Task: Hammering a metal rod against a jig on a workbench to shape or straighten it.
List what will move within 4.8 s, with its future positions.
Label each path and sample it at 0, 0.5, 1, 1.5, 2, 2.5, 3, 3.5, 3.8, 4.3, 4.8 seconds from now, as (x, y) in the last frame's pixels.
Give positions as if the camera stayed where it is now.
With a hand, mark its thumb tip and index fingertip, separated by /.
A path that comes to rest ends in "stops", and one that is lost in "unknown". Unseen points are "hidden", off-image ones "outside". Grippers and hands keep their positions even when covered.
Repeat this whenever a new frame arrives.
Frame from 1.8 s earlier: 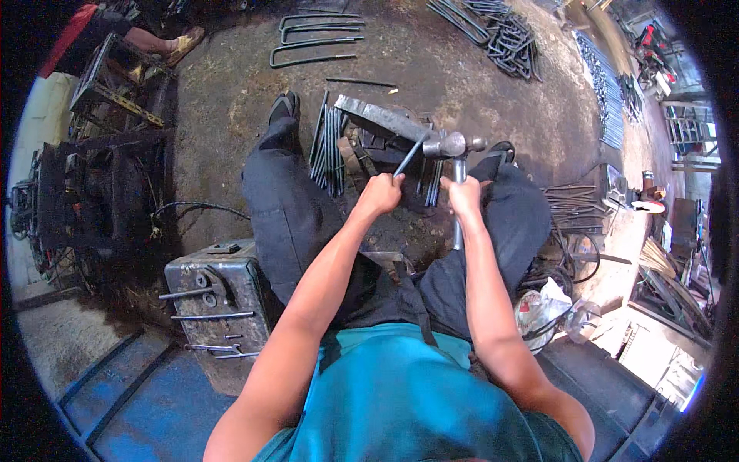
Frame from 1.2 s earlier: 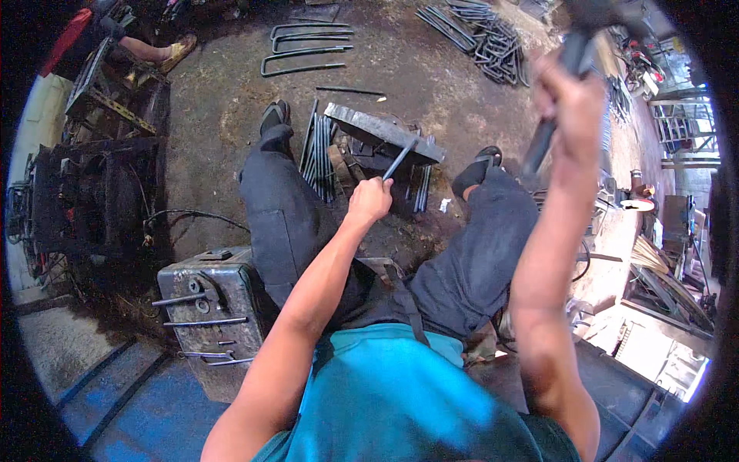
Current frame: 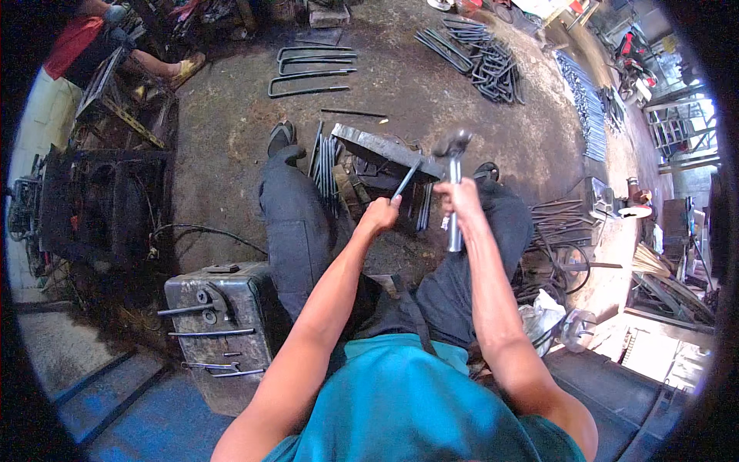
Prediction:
ball-peen hammer: (455, 173) (510, 105) (438, 199) (602, 74) (449, 194) (483, 152) (579, 117) (467, 203) (495, 149) (550, 112) (465, 204)
left hand: (400, 196)/(387, 210) (395, 216)/(388, 213) (392, 211)/(381, 213) (395, 215)/(387, 213) (394, 209)/(386, 207) (397, 213)/(385, 212) (393, 202)/(385, 208) stops
right hand: (439, 185)/(448, 189) (463, 131)/(471, 129) (426, 216)/(435, 217) (557, 76)/(557, 77) (428, 202)/(436, 206) (462, 175)/(474, 175) (522, 120)/(525, 118) (451, 215)/(454, 216) (481, 175)/(488, 171) (495, 98)/(494, 118) (446, 212)/(453, 218)

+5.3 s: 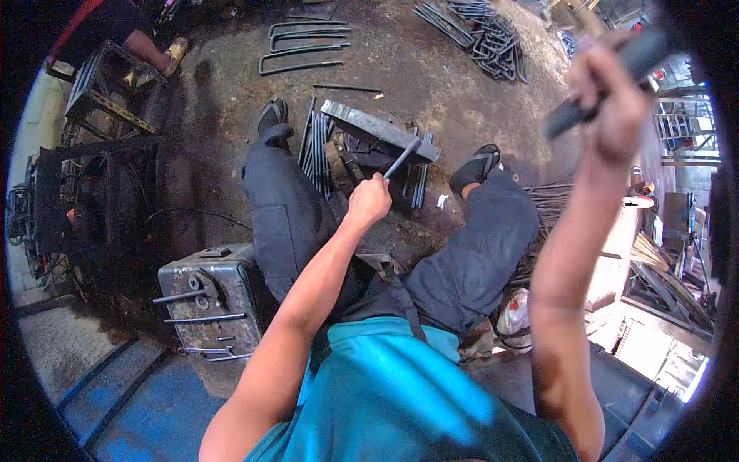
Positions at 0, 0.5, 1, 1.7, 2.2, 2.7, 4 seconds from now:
ball-peen hammer: (635, 60) (437, 172) (448, 167) (437, 162) (460, 163) (633, 72) (562, 85)
right hand: (577, 47)/(582, 47) (427, 191)/(432, 190) (429, 191)/(439, 187) (439, 174)/(441, 171) (444, 187)/(453, 184) (557, 50)/(572, 53) (498, 85)/(511, 82)

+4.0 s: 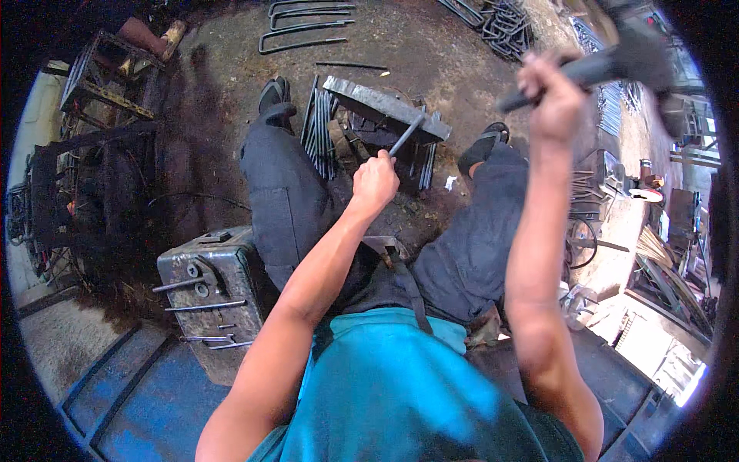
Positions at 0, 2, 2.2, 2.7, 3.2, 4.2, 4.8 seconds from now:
ball-peen hammer: (595, 69) (450, 130) (462, 117) (459, 121) (447, 123) (484, 115) (477, 121)
straight metal rod: (402, 140) (376, 130) (379, 132) (395, 140) (402, 141) stops
left hand: (392, 159)/(383, 164) (379, 148)/(368, 156) (378, 148)/(366, 157) (395, 159)/(383, 165) (399, 160)/(388, 165) stops
right hand: (525, 62)/(540, 60) (457, 151)/(456, 137) (459, 143)/(460, 129) (466, 148)/(465, 140) (458, 149)/(458, 138) (465, 137)/(467, 133) (469, 143)/(471, 135)

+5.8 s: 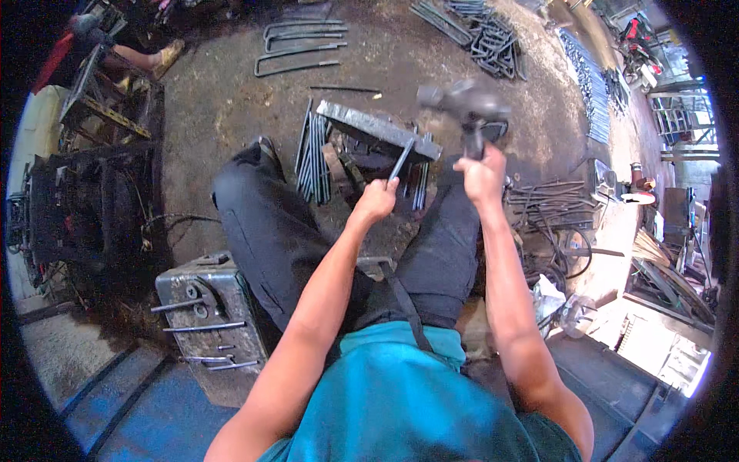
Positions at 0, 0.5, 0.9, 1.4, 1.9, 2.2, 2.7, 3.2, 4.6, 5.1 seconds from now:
ball-peen hammer: (473, 129) (454, 154) (504, 110) (451, 189) (439, 189) (436, 190) (440, 191) (439, 191) (493, 128) (445, 180)
straight metal rod: (398, 165) (402, 162) (406, 163) (398, 162) (401, 149) (399, 148) (404, 158) (403, 169) (401, 166) (398, 166)
left hand: (399, 179)/(392, 198) (400, 181)/(392, 191) (400, 179)/(391, 191) (393, 174)/(385, 186) (392, 166)/(389, 188) (390, 165)/(390, 187) (395, 173)/(387, 185) (396, 187)/(386, 192) stops
right hand: (465, 162)/(468, 152) (466, 177)/(466, 169) (463, 135)/(468, 130) (442, 211)/(445, 209) (427, 207)/(436, 205) (425, 208)/(434, 205) (426, 208)/(436, 206) (427, 198)/(428, 215) (444, 142)/(451, 156) (426, 203)/(433, 212)

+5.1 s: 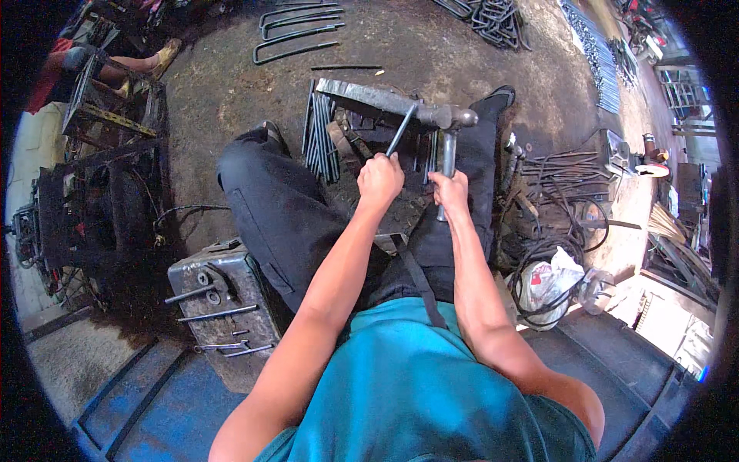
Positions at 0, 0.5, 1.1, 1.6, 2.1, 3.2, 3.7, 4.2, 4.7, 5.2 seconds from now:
ball-peen hammer: (448, 147) (524, 103) (453, 149) (518, 82) (447, 144) (430, 129) (466, 93) (548, 56) (450, 144) (515, 47)
right hand: (430, 172)/(439, 181) (458, 102)/(461, 120) (441, 175)/(448, 184) (467, 93)/(467, 119) (436, 165)/(443, 173) (428, 152)/(437, 154) (445, 115)/(455, 124) (479, 53)/(490, 74) (434, 168)/(441, 179) (479, 75)/(488, 86)

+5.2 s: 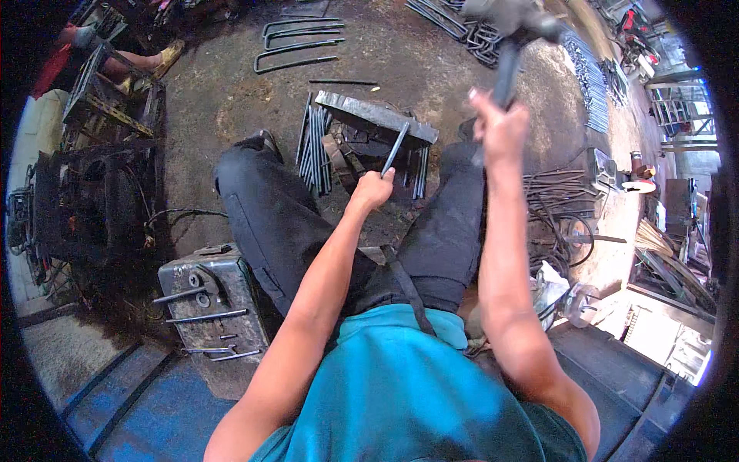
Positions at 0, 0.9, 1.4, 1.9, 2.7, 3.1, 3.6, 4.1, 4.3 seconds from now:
ball-peen hammer: (506, 69) (422, 157) (432, 161) (423, 152) (423, 160) (425, 157) (429, 155) (442, 151) (447, 128)
straight metal rod: (393, 154) (377, 155) (376, 153) (380, 135) (386, 131) (378, 146) (384, 151) (390, 154) (393, 149)
left hand: (389, 169)/(380, 187) (375, 171)/(365, 186) (375, 174)/(365, 185) (381, 159)/(375, 175) (377, 151)/(375, 169) (377, 164)/(370, 172) (382, 171)/(375, 179) (387, 174)/(380, 179) (389, 171)/(382, 176)
right hand: (471, 95)/(479, 105) (407, 181)/(415, 193) (412, 174)/(420, 185) (403, 162)/(407, 173) (409, 172)/(410, 177) (423, 171)/(417, 167) (430, 158)/(425, 163) (427, 159)/(434, 164) (424, 145)/(435, 148)

